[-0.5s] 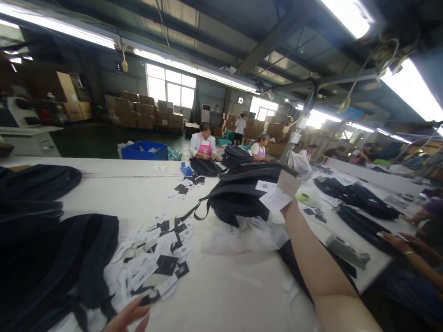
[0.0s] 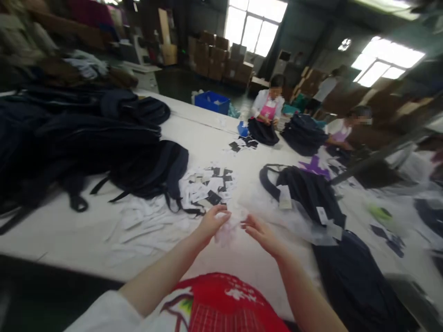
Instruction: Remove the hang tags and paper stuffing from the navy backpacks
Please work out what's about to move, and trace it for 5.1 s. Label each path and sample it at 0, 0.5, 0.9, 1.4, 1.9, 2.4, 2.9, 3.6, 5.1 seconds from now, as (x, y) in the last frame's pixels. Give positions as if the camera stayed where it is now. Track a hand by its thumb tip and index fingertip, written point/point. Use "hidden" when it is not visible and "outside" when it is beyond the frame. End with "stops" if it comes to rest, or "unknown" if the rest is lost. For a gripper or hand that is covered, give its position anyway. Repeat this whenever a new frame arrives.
white tissue sheet: (228, 231) (244, 252) (248, 284) outside outside (59, 299) (99, 234) (148, 193) (127, 198)
left hand: (229, 216)/(226, 209) (230, 251)/(236, 247) (253, 258)/(245, 268) outside outside (12, 311)/(46, 296) (40, 240)/(59, 238) (137, 181)/(138, 187) (108, 193)/(109, 195)
right hand: (245, 226)/(242, 220) (266, 227)/(255, 232) (280, 275)/(277, 279) outside unknown

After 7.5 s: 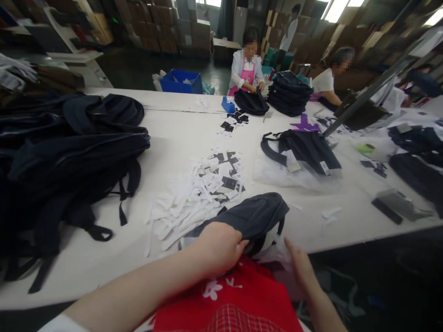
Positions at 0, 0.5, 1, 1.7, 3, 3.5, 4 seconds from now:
navy backpack: (246, 221) (279, 216) (256, 203) (250, 194) (229, 201) (234, 202) (233, 213)
white tissue sheet: hidden (195, 218) (157, 218) (232, 253) (179, 195) (209, 194) (220, 211)
crumpled white tissue piece: (280, 251) hidden hidden (279, 219) (327, 204) (293, 178) (274, 208)
left hand: (247, 243)/(234, 249) (203, 188)/(209, 184) (202, 170)/(212, 174) (261, 216)/(252, 215) (212, 183)/(203, 180) (242, 185)/(240, 161) (253, 180)/(240, 184)
right hand: (280, 243)/(275, 242) (297, 221)/(298, 227) unknown

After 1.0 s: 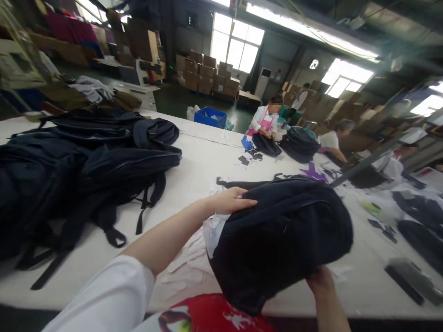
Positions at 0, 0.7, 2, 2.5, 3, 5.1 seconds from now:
navy backpack: (280, 238) (272, 230) (260, 232) (260, 234) (257, 245) (258, 245)
white tissue sheet: (215, 231) (257, 283) (238, 216) (253, 220) (257, 237) (261, 222)
crumpled white tissue piece: hidden (299, 260) (342, 255) (314, 222) (304, 244) (296, 243)
left hand: (258, 201)/(257, 205) (284, 252)/(274, 249) (259, 212)/(247, 207) (279, 218)/(275, 199) (287, 217)/(273, 218) (281, 200)/(279, 205)

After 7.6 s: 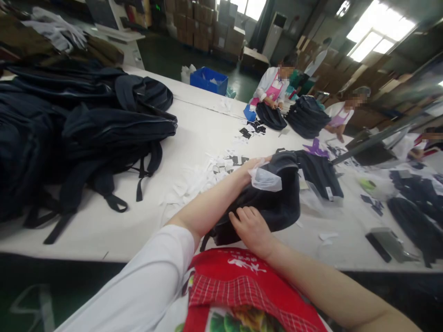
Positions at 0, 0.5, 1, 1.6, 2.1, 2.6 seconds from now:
navy backpack: (267, 198) (281, 200) (258, 197) (244, 198) (251, 186) (331, 139)
white tissue sheet: (248, 227) (237, 227) (224, 222) (213, 227) (203, 214) (213, 219)
right hand: (237, 224)/(233, 217) (248, 201)/(244, 201) (304, 184)/(297, 181) (293, 174)/(293, 156) (307, 149)/(310, 148) (340, 164)/(336, 165)

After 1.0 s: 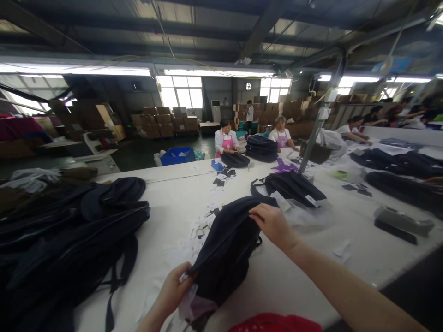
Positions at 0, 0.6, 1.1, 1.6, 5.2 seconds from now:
navy backpack: (227, 249) (219, 257) (221, 240) (271, 163) (236, 195)
navy backpack: (93, 244) (93, 244) (93, 244) (93, 244) (213, 248)
white tissue sheet: (194, 304) (185, 320) (169, 308) (184, 307) (250, 219)
left hand: (197, 271)/(195, 280) (188, 286)/(187, 292) unknown
right hand: (252, 217)/(247, 217) (248, 209)/(243, 193) (246, 185)/(250, 182) (290, 177)/(288, 179) (244, 204)/(241, 207)

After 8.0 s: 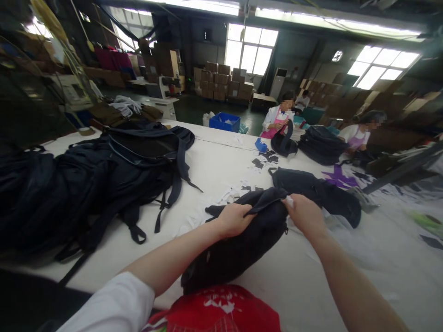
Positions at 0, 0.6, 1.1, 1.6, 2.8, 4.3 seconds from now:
navy backpack: (239, 240) (243, 243) (232, 248) (222, 246) (234, 227) (223, 237)
white tissue sheet: (289, 201) (263, 258) hidden hidden hidden hidden
left hand: (254, 212)/(248, 219) (224, 210)/(227, 216) (230, 248)/(229, 260) (198, 221)/(200, 227) (227, 202)/(220, 209) (182, 234)/(180, 249)
right hand: (284, 200)/(288, 206) (265, 248)/(260, 254) unknown

